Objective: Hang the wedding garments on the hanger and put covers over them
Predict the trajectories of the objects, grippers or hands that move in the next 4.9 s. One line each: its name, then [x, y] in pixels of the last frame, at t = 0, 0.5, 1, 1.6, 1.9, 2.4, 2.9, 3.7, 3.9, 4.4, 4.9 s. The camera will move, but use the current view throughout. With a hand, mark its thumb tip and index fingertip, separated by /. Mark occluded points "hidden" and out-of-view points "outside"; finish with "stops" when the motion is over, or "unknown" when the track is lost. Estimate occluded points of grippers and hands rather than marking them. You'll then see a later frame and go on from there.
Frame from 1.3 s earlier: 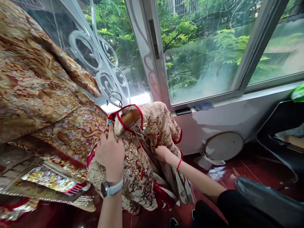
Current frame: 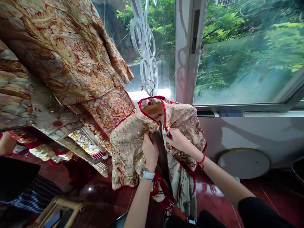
gold embroidered jacket with red trim: [152, 139] [154, 140] [158, 143] [159, 144] [159, 140] [159, 142] [160, 142] stops
left hand: [152, 135]/[151, 132] [133, 190]/[133, 190] [158, 199]/[155, 200] [174, 200]/[173, 199] [170, 195]/[169, 199] [164, 193]/[162, 199] [168, 194]/[166, 191] [169, 195]/[167, 192] [170, 195]/[168, 192] [168, 188]/[166, 186] [166, 189]/[164, 188]
right hand: [164, 135]/[164, 137] [198, 152]/[197, 152] [195, 181]/[194, 178] [180, 194]/[181, 188] [178, 193]/[182, 193] [173, 196]/[176, 195] [173, 196]/[174, 191] [172, 192]/[173, 189] [172, 190]/[172, 188] [170, 186]/[171, 181] [170, 188]/[170, 187]

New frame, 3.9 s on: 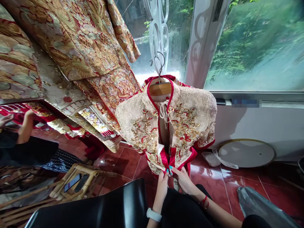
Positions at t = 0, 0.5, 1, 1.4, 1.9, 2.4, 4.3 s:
left hand: [170, 170]/[168, 168] [168, 165]/[167, 163] [167, 165]/[165, 164] [165, 163]/[164, 161] [165, 164]/[165, 163] [167, 165]/[166, 163] [170, 162]/[168, 160]
right hand: [172, 167]/[172, 165] [171, 163]/[172, 160] [170, 165]/[170, 164] [170, 166]/[170, 164] [172, 169]/[175, 172] [171, 167]/[171, 168] [167, 152]/[170, 156]

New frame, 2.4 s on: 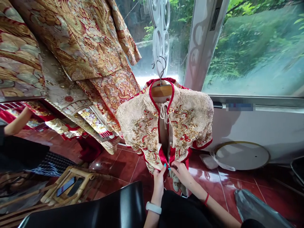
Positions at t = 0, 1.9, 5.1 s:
left hand: [166, 166]/[165, 164] [169, 163]/[167, 162] [166, 147]/[165, 149]
right hand: [170, 168]/[170, 169] [166, 153]/[170, 157] unknown

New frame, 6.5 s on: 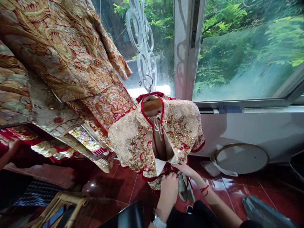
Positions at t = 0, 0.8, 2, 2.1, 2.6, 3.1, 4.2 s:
left hand: [175, 176]/[178, 177] [144, 133]/[141, 128] [167, 165]/[166, 162] unknown
right hand: [171, 160]/[172, 163] [171, 129]/[170, 127] [166, 162]/[169, 165] [166, 163]/[170, 166] [167, 162]/[168, 163] [163, 166]/[168, 174] [197, 112]/[195, 112]

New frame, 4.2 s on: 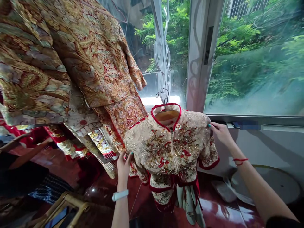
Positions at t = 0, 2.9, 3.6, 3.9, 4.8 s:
left hand: [129, 154]/[128, 155] [154, 175]/[152, 173] [153, 186]/[151, 186] [158, 187]/[153, 188] [168, 133]/[167, 127]
right hand: [212, 126]/[209, 125] [209, 142]/[206, 146] [202, 115]/[198, 115] [198, 135]/[207, 120] [171, 133]/[171, 135]

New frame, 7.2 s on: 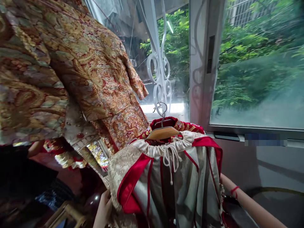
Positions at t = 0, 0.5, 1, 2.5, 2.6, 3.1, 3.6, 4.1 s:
cream skirt drawstring: [171, 158] [171, 158] [171, 158] [171, 158] [171, 158] [169, 153] [177, 164] [186, 178]

